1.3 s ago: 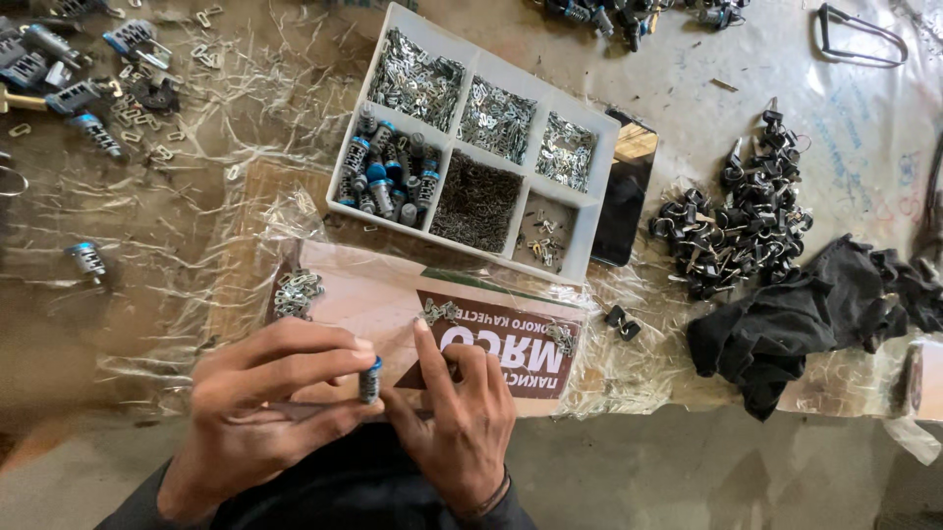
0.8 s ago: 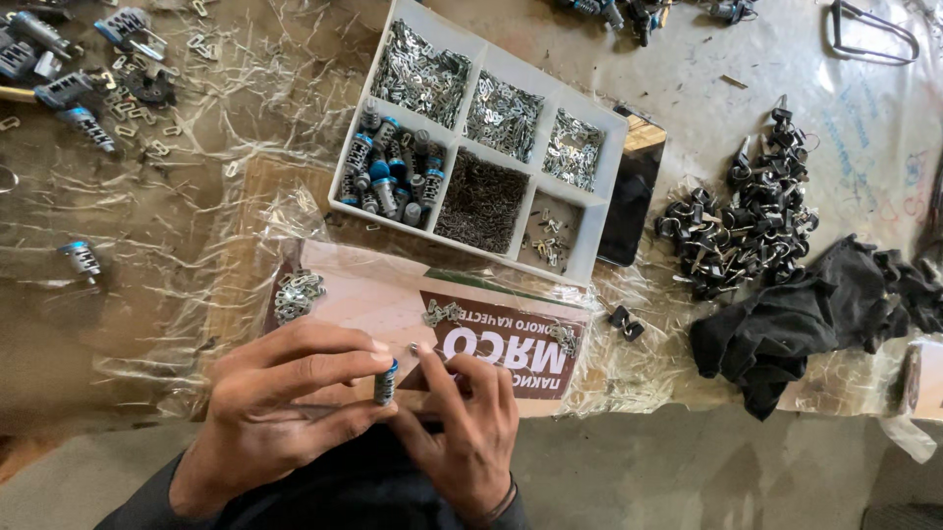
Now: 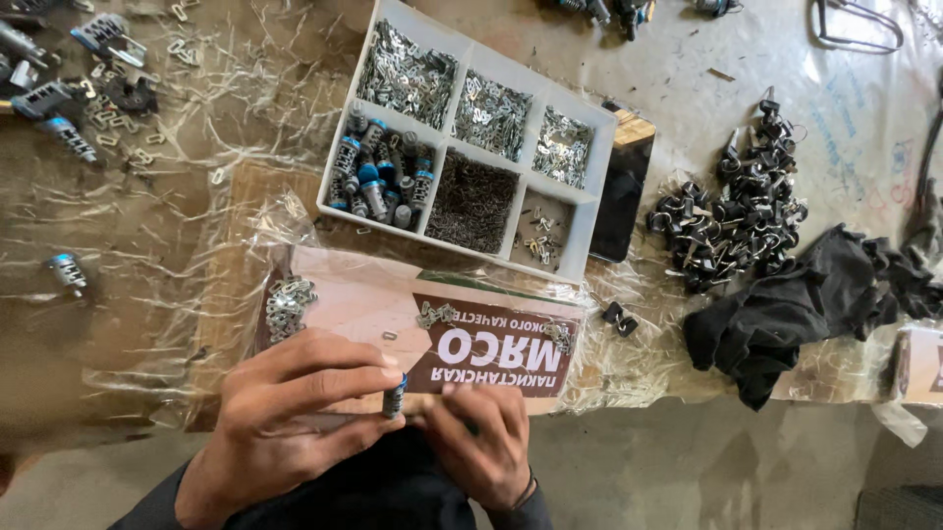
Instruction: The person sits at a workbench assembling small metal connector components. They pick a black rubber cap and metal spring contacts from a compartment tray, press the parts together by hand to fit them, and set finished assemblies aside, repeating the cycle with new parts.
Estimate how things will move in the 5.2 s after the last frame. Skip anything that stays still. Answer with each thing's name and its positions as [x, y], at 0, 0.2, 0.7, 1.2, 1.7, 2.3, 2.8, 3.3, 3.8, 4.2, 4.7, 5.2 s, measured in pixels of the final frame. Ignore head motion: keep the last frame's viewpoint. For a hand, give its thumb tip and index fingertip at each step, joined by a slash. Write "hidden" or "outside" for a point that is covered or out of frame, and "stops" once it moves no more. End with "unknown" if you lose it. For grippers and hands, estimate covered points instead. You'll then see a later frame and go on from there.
metal lock cylinder with blue end: [393, 397] [407, 400] [418, 389] [430, 396] [443, 397] [436, 370] [447, 368] [437, 377] [429, 376] [369, 335] [409, 365] [403, 365]
black-headed keys on a ring: [619, 318] [619, 318] [619, 318] [619, 318] [619, 318] [624, 315] [510, 373] [471, 373] [471, 370] [570, 361] [474, 379] [436, 364]
tiny flat metal wafer: [432, 348] [438, 347] [454, 345] [443, 396] hidden hidden hidden hidden hidden hidden hidden hidden
left hand: [391, 420]/[390, 373] [404, 424]/[405, 376] [410, 419]/[414, 366] [418, 424]/[426, 369] [434, 426]/[436, 373] [419, 383]/[433, 357] [434, 371]/[448, 349] [425, 379]/[434, 356] [417, 395]/[425, 368] [366, 348]/[367, 326] [396, 378]/[410, 362] [398, 369]/[397, 355]
right hand: [421, 415]/[428, 393] [449, 424]/[463, 418] [463, 356]/[471, 347] [448, 407]/[479, 399] [472, 404]/[493, 370] [610, 327]/[630, 308] [499, 379]/[511, 357] [466, 376]/[469, 354] [464, 377]/[468, 351] [574, 365]/[591, 343] [471, 384]/[489, 360] [432, 372]/[443, 348]

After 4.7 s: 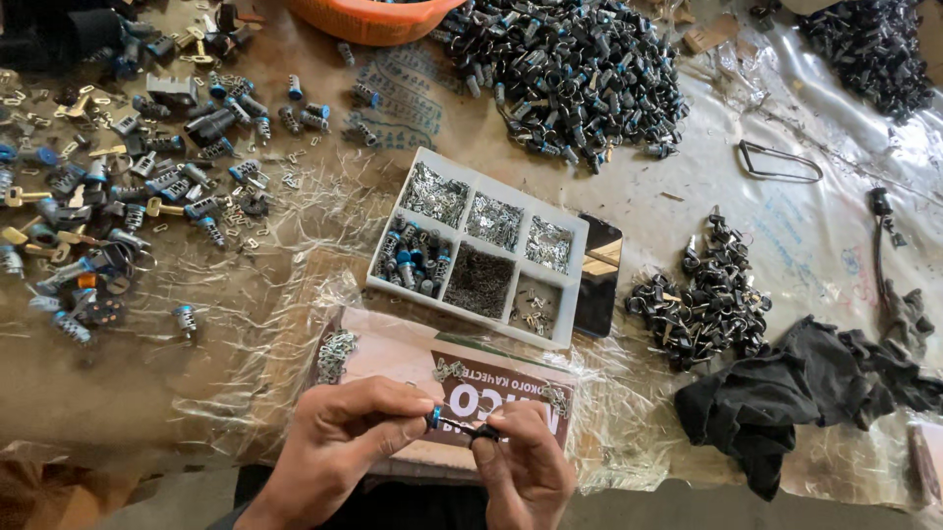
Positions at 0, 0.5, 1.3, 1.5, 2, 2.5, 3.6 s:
metal lock cylinder with blue end: [426, 417] [422, 413] [490, 336] [466, 367] [461, 419] [402, 413] [413, 397]
black-headed keys on a ring: [480, 431] [449, 413] [513, 350] [493, 370] [484, 424] [518, 443] [519, 417]
left hand: [415, 428]/[427, 414] [417, 419]/[418, 402] [424, 395]/[415, 341] [455, 397]/[451, 346] [452, 435]/[462, 406] [392, 431]/[393, 400] [415, 414]/[410, 367]
right hand: [478, 445]/[494, 422] [444, 429]/[454, 407] [529, 338]/[530, 330] [496, 367]/[499, 357] [482, 440]/[488, 419] [507, 439]/[514, 426] [466, 456]/[483, 439]

